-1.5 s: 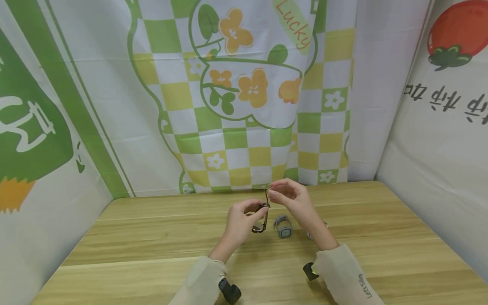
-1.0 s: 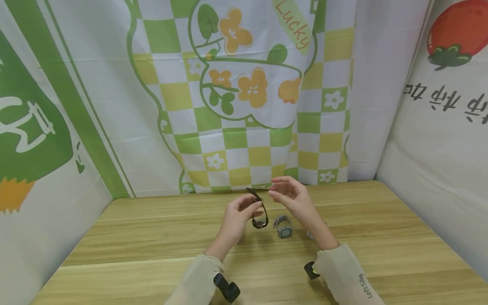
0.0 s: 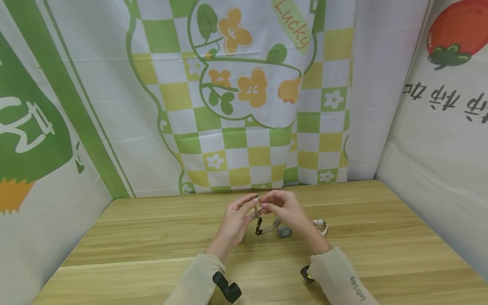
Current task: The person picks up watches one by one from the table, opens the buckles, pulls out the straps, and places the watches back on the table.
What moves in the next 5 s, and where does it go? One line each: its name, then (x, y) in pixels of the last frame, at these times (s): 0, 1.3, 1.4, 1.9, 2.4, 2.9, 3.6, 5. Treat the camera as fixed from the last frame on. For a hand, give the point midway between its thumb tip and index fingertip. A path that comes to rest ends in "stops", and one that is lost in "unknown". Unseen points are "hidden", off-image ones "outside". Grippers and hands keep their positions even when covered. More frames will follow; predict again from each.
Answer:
left hand: (252, 197) (243, 191) (243, 190) (241, 189) (238, 190) (238, 190) (244, 199) (247, 209)
right hand: (254, 201) (256, 204) (256, 206) (253, 210) (254, 211) (258, 208) (262, 196) (255, 202)

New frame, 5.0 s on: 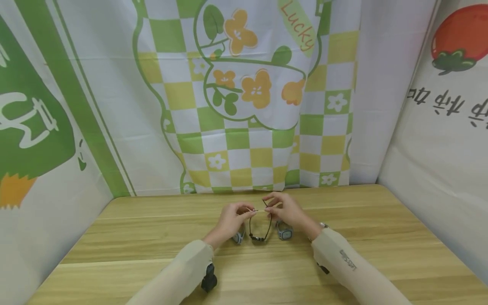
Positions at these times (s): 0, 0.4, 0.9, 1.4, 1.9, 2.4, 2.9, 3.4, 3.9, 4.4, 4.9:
left hand: (249, 210) (249, 209) (248, 212) (248, 210) (264, 210) (272, 215) (274, 218) (273, 220) (272, 220) (272, 218) (272, 213)
right hand: (257, 203) (257, 204) (257, 207) (265, 206) (276, 209) (279, 214) (279, 217) (279, 219) (279, 219) (280, 216) (280, 212)

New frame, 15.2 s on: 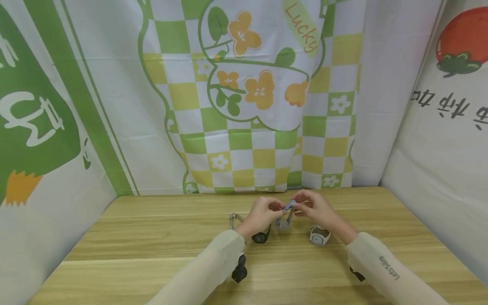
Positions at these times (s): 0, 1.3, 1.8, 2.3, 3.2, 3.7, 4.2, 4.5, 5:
right hand: (284, 202) (287, 198) (288, 191) (291, 187) (293, 188) stops

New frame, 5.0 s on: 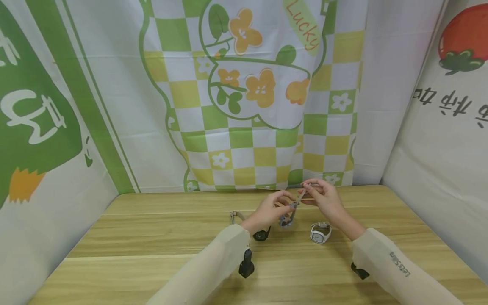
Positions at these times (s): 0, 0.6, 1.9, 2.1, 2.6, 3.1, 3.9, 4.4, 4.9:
right hand: (295, 184) (295, 185) (295, 185) (294, 184) (295, 185) (294, 183) (293, 184) (295, 184) (293, 197)

